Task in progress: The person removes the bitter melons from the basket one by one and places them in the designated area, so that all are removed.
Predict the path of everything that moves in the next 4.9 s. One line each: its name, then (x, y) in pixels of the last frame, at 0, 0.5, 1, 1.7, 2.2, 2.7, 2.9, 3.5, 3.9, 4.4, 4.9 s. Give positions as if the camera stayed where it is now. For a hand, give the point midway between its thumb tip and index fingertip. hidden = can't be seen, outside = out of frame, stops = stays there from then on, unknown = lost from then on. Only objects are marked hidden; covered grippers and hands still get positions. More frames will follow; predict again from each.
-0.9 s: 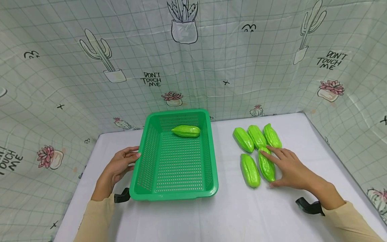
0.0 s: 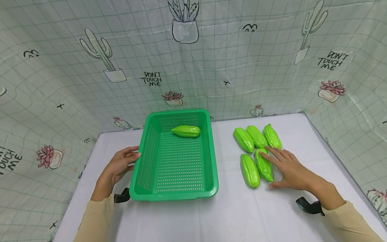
right hand: (263, 169) (263, 162) (260, 156) (247, 145) (234, 138) (221, 135) (216, 135) (205, 135) (196, 133) (191, 132) (187, 132)

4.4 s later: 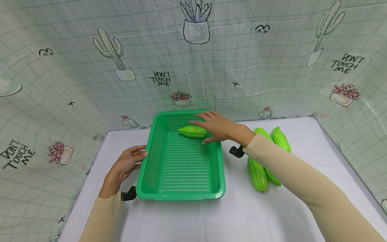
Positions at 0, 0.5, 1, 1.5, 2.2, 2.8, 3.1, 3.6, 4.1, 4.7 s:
green bitter melon: (193, 132) (193, 132) (193, 132) (193, 132) (190, 132) (192, 137) stops
right hand: (198, 133) (194, 133) (190, 134) (187, 135) (189, 138) (191, 140) stops

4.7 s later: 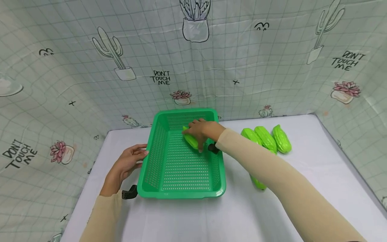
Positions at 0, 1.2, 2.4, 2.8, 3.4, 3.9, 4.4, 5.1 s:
green bitter melon: (192, 138) (211, 134) (248, 145) (259, 151) (274, 160) (284, 163) (290, 165) (294, 169)
right hand: (192, 142) (210, 139) (246, 150) (256, 154) (270, 160) (279, 165) (285, 168) (289, 171)

